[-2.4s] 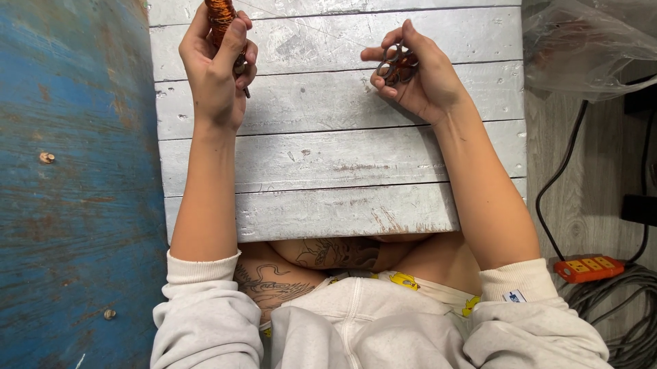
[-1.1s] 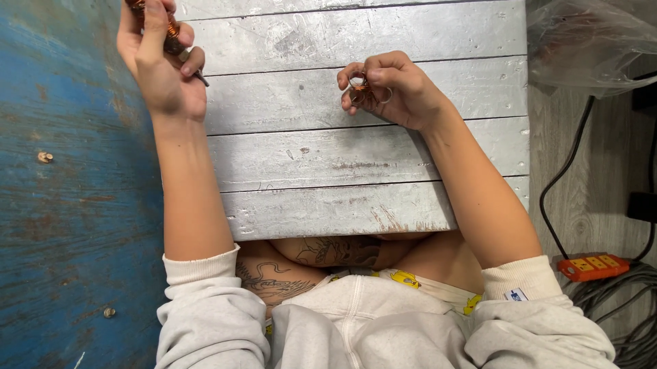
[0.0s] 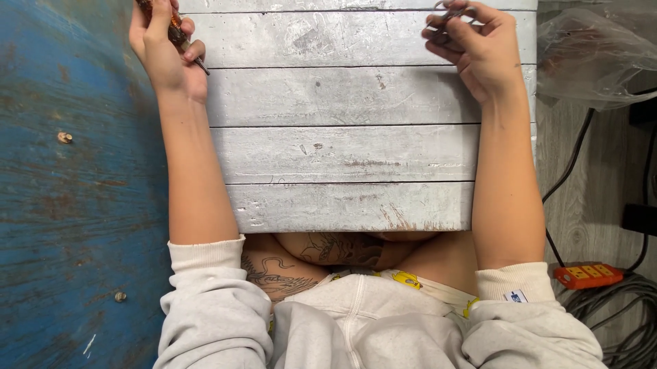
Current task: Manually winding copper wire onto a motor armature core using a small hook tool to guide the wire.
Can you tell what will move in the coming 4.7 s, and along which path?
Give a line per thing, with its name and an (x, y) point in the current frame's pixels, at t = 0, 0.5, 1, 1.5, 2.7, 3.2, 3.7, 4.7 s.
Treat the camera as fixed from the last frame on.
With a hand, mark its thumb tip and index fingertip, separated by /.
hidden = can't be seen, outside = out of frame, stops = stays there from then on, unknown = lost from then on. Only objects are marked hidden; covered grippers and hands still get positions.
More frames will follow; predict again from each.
copper-wound motor armature: (170, 25) (172, 23) (171, 28) (166, 33) (288, 40) (354, 110) (343, 105) (293, 58)
flower-shaped metal ring wire holder: (448, 23) (490, 5) (543, 10) (601, 13) (507, 4) (507, 4) (507, 4) (467, 31)
left hand: outside/(164, 1) (167, 3)/outside (161, 8)/(164, 3) (150, 6)/(151, 3) (307, 56)/(301, 20) (347, 117)/(365, 89) (337, 117)/(350, 87) (313, 62)/(299, 44)
right hand: (448, 22)/(446, 8) outside outside (629, 12)/(610, 6) (337, 92)/(333, 85) (372, 75)/(360, 86) (377, 70)/(366, 71) (328, 104)/(313, 99)

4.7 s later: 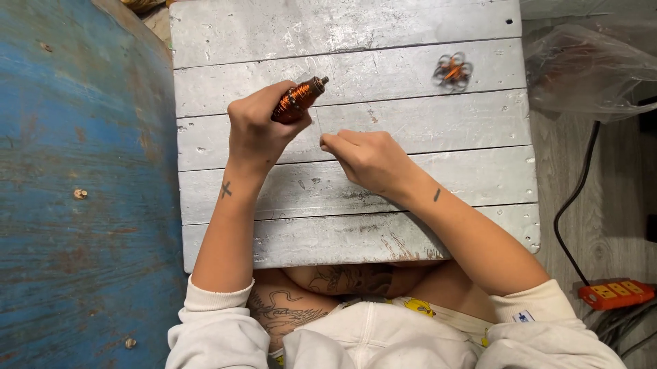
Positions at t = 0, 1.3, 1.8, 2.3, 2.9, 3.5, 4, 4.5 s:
copper-wound motor armature: (296, 101) (298, 101) (313, 109) (354, 150) (332, 135) (320, 112) (337, 154) (318, 116)
flower-shaped metal ring wire holder: (453, 72) (382, 126) (423, 126) hidden hidden hidden (393, 111) (366, 169)
left hand: (314, 104)/(301, 90) (312, 106)/(300, 88) (341, 111)/(327, 98) (346, 145)/(350, 132) (326, 134)/(326, 125) (342, 116)/(322, 100) (334, 169)/(336, 151) (335, 136)/(334, 116)
right hand: (329, 141)/(315, 137) (336, 148)/(319, 146) (368, 117)/(353, 124) (380, 118)/(368, 126) (364, 129)/(355, 138) (345, 144)/(344, 137) (347, 142)/(353, 144) (351, 126)/(350, 141)

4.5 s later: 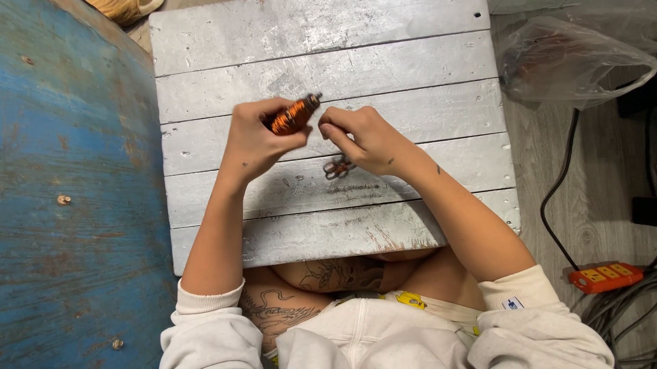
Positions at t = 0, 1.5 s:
left hand: (310, 134)/(308, 115) (297, 118)/(293, 98)
right hand: (323, 123)/(324, 139) (317, 143)/(322, 146)

